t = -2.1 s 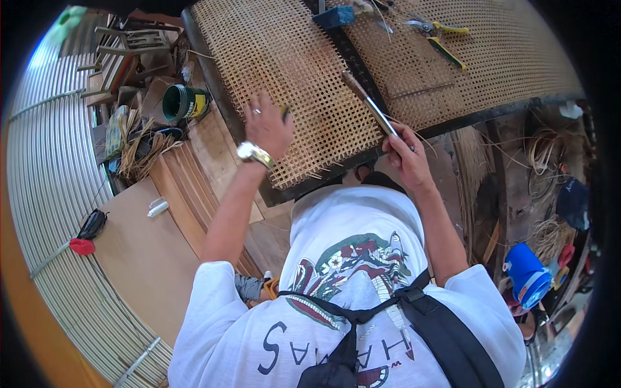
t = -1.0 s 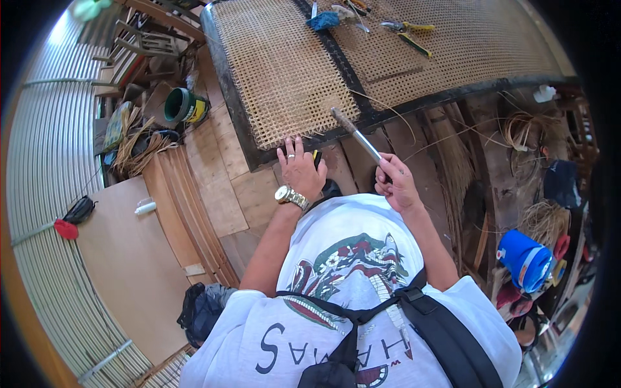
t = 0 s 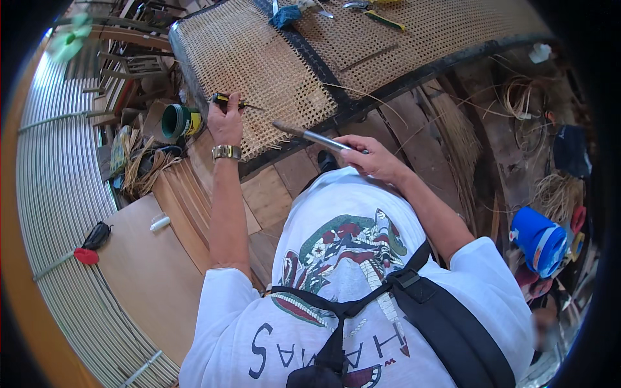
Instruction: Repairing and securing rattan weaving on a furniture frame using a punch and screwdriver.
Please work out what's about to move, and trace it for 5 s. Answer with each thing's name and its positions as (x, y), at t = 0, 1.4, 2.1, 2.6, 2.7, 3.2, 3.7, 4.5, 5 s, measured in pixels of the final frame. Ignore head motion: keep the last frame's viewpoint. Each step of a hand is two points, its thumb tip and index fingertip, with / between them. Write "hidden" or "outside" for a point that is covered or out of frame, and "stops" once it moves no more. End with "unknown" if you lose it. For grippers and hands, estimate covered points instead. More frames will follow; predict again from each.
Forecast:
metal punch rod with brown wrapped end: (318, 139) (311, 97) (305, 95) (308, 115) (317, 110) (324, 124) (319, 108) (354, 121) (316, 145)
black and yellow screwdriver: (234, 102) (245, 87) (252, 91) (252, 95) (250, 97) (257, 107) (262, 101) (224, 129) (249, 107)
left hand: (233, 92)/(233, 95) (251, 82)/(245, 84) (258, 87)/(251, 88) (259, 92)/(251, 92) (258, 93)/(252, 92) (262, 100)/(256, 99) (268, 99)/(259, 99) (219, 121)/(220, 120) (253, 101)/(250, 102)
right hand: (342, 154)/(333, 143) (328, 110)/(321, 110) (323, 110)/(317, 110) (329, 125)/(321, 125) (337, 122)/(330, 121) (346, 138)/(338, 134) (338, 123)/(331, 120) (377, 139)/(368, 135) (340, 152)/(331, 150)

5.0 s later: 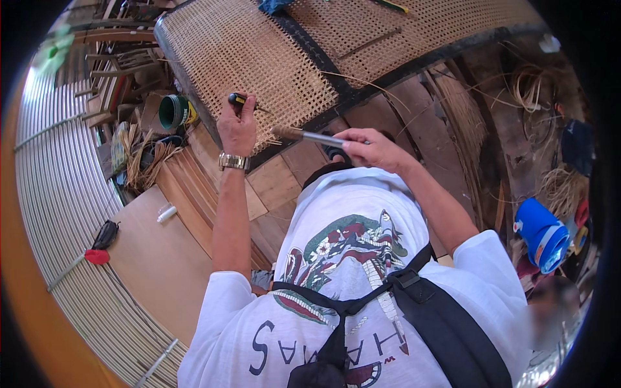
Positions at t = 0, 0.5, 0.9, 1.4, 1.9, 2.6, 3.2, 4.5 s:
metal punch rod with brown wrapped end: (318, 139) (316, 128) (312, 102) (331, 105) (334, 130) (335, 97) (341, 104) (343, 103)
black and yellow screwdriver: (245, 103) (248, 92) (256, 84) (263, 95) (246, 104) (275, 90) (256, 91) (214, 125)
left hand: (250, 97)/(246, 97) (254, 86)/(248, 87) (265, 80)/(257, 80) (267, 90)/(262, 88) (250, 99)/(246, 96) (284, 90)/(274, 90) (268, 87)/(261, 88) (219, 119)/(217, 117)
right hand: (343, 146)/(333, 143) (339, 137)/(329, 133) (333, 112)/(322, 107) (352, 119)/(343, 114) (363, 139)/(352, 133) (358, 113)/(349, 108) (366, 120)/(357, 116) (371, 122)/(363, 117)

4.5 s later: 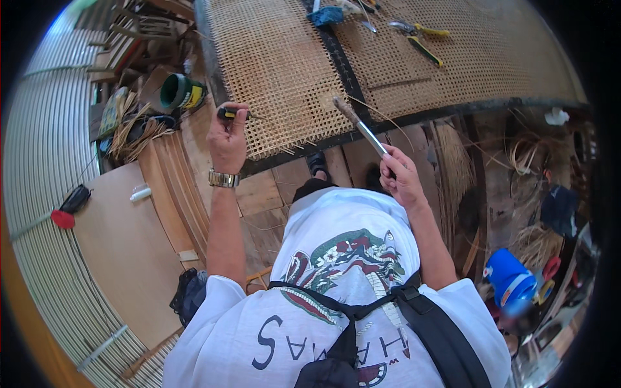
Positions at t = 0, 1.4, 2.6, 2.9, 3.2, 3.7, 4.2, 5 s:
metal punch rod with brown wrapped end: (364, 131) (333, 105) (331, 106) (327, 127) (306, 146) (314, 128) (302, 139) (310, 118)
black and yellow screwdriver: (237, 114) (259, 75) (260, 80) (264, 86) (277, 83) (271, 82) (269, 80) (255, 69)
left hand: (245, 110)/(242, 107) (269, 74)/(265, 71) (269, 80)/(266, 77) (271, 85)/(270, 81) (285, 85)/(280, 81) (279, 80)/(275, 78) (277, 77)/(271, 75) (262, 64)/(257, 66)
right hand: (386, 156)/(377, 148) (351, 125)/(343, 119) (347, 128)/(338, 121) (342, 148)/(334, 140) (331, 159)/(322, 148) (329, 152)/(320, 140) (326, 149)/(317, 140) (331, 136)/(323, 129)

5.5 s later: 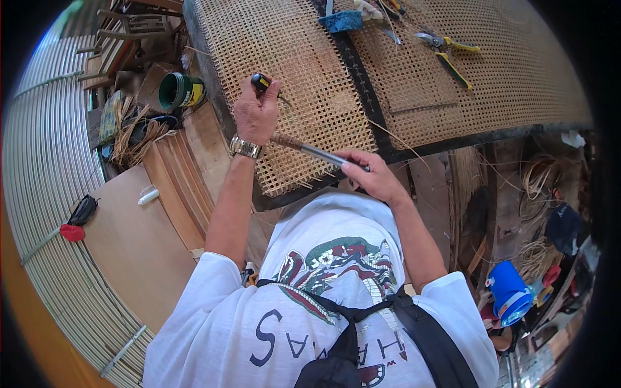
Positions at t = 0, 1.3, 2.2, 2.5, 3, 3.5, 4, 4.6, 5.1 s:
metal punch rod with brown wrapped end: (320, 153) (372, 103) (311, 124) (309, 124) (310, 103) (320, 123) (324, 113) (314, 134) (309, 122)
black and yellow screwdriver: (267, 86) (221, 85) (255, 67) (252, 65) (255, 60) (265, 55) (275, 58) (253, 58) (264, 60)
left hand: (276, 82)/(268, 82) (221, 77)/(220, 78) (259, 58)/(255, 62) (257, 57)/(253, 61) (254, 52)/(252, 55) (274, 48)/(266, 50) (285, 53)/(276, 54) (259, 50)/(256, 51) (269, 52)/(264, 53)
right hand: (344, 164)/(335, 154) (390, 132)/(384, 121) (333, 136)/(324, 125) (334, 138)/(324, 128) (327, 129)/(318, 121) (344, 141)/(337, 131) (339, 134)/(331, 125) (336, 152)/(328, 140) (329, 138)/(320, 128)

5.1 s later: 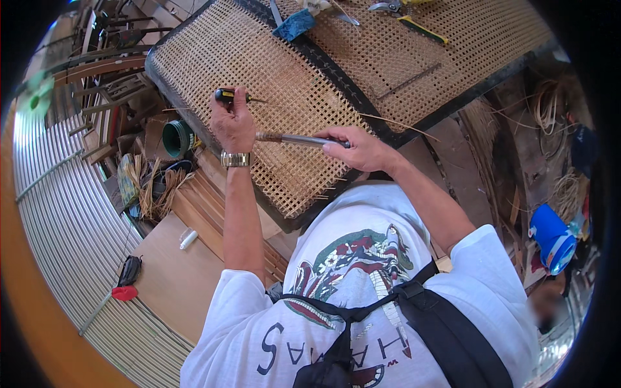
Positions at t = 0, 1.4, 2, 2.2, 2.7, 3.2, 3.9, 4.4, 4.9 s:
metal punch rod with brown wrapped end: (301, 140) (372, 105) (401, 140) (419, 154) (401, 217) (418, 214) (449, 187) (415, 144) (389, 125)
black and yellow screwdriver: (236, 97) (311, 196) (323, 206) (322, 203) (315, 194) (351, 253) (364, 257) (289, 187) (254, 122)
left hand: (237, 88)/(233, 90) (316, 198)/(299, 195) (329, 209)/(317, 210) (329, 205)/(316, 205) (322, 197)/(311, 197) (356, 251)/(351, 252) (372, 255)/(366, 255) (293, 184)/(286, 177) (256, 118)/(250, 114)
right hand: (325, 148)/(315, 140) (405, 130)/(394, 121) (425, 165)/(416, 154) (438, 180)/(431, 168) (422, 238)/(416, 225) (437, 230)/(429, 218) (462, 206)/(455, 195) (435, 172)/(426, 159) (416, 148)/(405, 140)

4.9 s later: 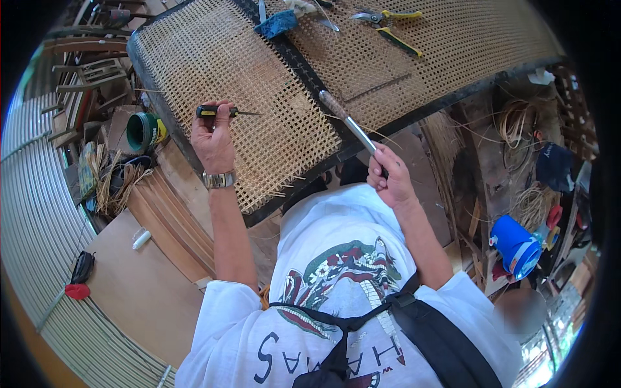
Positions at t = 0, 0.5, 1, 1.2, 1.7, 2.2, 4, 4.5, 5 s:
metal punch rod with brown wrapped end: (353, 128) (363, 110) (348, 96) (358, 93) (337, 88) (332, 152) (318, 167) (318, 179) (323, 163)
black and yellow screwdriver: (221, 112) (235, 89) (246, 80) (255, 73) (266, 67) (225, 109) (265, 113) (271, 117) (268, 120)
left hand: (223, 107)/(218, 103) (237, 82)/(231, 81) (256, 74)/(247, 72) (263, 67)/(254, 65) (276, 64)/(267, 63) (229, 101)/(223, 98) (273, 109)/(266, 103) (278, 115)/(272, 108) (281, 117)/(274, 110)
right hand: (378, 151)/(368, 144) (387, 131)/(375, 125) (372, 118)/(360, 111) (379, 115)/(367, 107) (359, 108)/(349, 101) (359, 164)/(349, 156) (342, 181)/(330, 169) (342, 194)/(331, 179) (345, 182)/(337, 168)

